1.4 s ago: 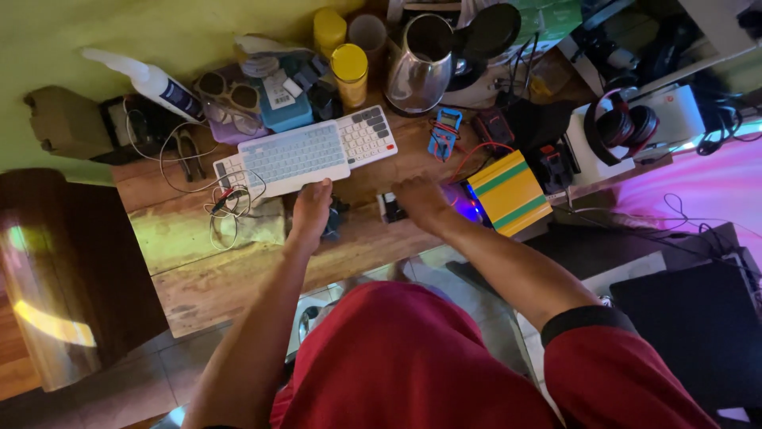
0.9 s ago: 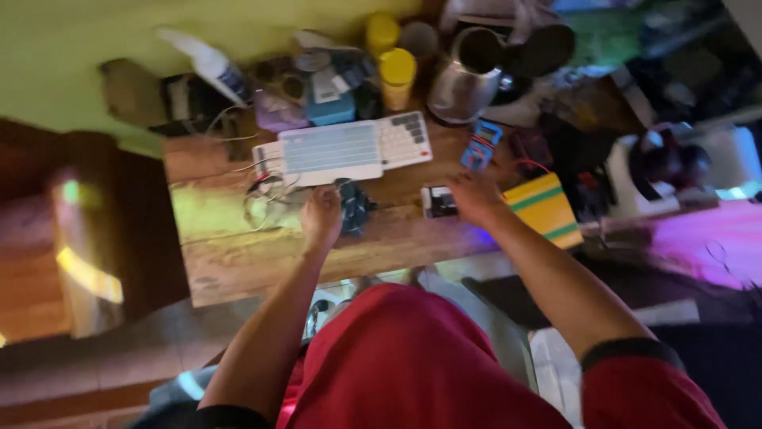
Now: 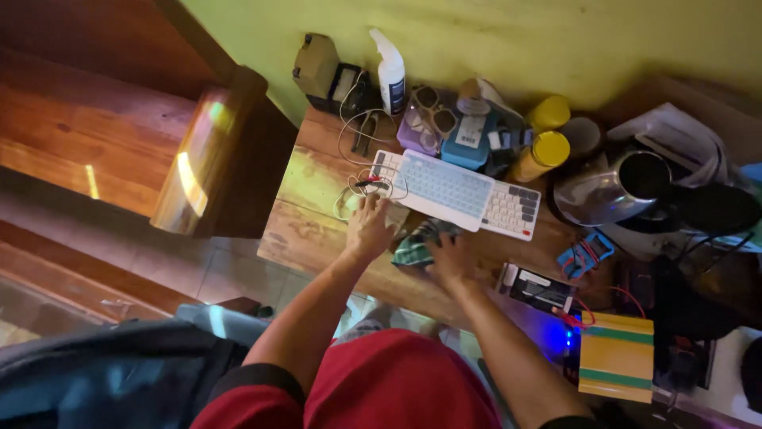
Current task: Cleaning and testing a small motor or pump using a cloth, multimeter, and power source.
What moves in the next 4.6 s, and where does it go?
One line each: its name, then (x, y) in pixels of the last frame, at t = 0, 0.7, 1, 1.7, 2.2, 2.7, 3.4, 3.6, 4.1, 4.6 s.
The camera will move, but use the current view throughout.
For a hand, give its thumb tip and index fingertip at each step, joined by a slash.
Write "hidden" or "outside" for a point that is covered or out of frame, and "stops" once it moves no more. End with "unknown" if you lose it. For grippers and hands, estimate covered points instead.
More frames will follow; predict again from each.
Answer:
green plaid cloth: (421, 245) (436, 239) (436, 249) (302, 153) (321, 149) (311, 137) (446, 201) (470, 223) (449, 269) (436, 278)
tangled white cable with clips: (367, 191) (365, 177) (340, 176) (379, 183) (367, 183) stops
left hand: (392, 228)/(390, 203) (367, 183)/(363, 167) (337, 170)/(339, 164) (307, 159)/(315, 152) (328, 172)/(323, 141) (307, 139)/(301, 130) (395, 232)/(392, 203) (400, 251)/(408, 226) (369, 237)/(369, 213) (421, 251)/(421, 249)
right hand: (430, 269)/(427, 241) (443, 260)/(457, 240) (451, 247)/(466, 248) (316, 177)/(326, 170) (367, 198)/(380, 177) (377, 203)/(384, 191) (446, 195)/(448, 189) (476, 219)/(480, 212) (448, 280)/(466, 257) (438, 298)/(439, 273)

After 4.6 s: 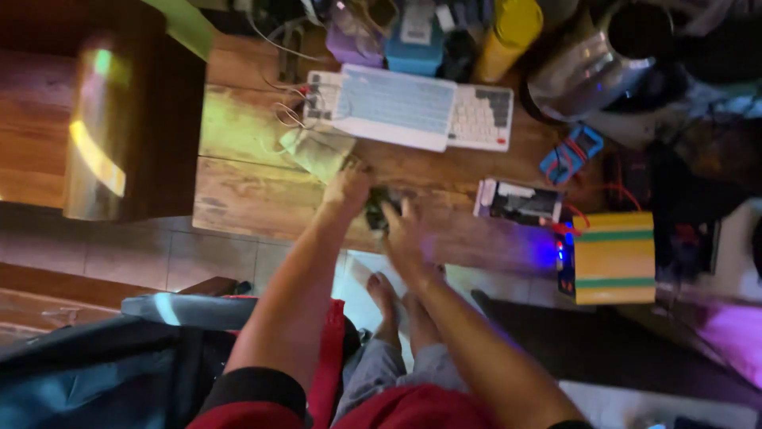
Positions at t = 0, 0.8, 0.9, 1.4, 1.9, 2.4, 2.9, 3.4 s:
green plaid cloth: (383, 210) (538, 272) (530, 291) (440, 222) (318, 185) (200, 156) (217, 177) (217, 177)
left hand: (365, 184)/(367, 182) (394, 191)/(389, 179) (399, 187)/(395, 185) (446, 190)/(449, 187) (291, 159)/(289, 155) (183, 152)/(182, 150) (308, 178)/(310, 180) (346, 175)/(344, 181)
right hand: (388, 231)/(384, 204) (528, 290)/(532, 286) (531, 297)/(533, 290) (461, 229)/(468, 201) (332, 205)/(334, 164) (354, 176)/(366, 160) (401, 191)/(403, 183) (470, 219)/(450, 213)

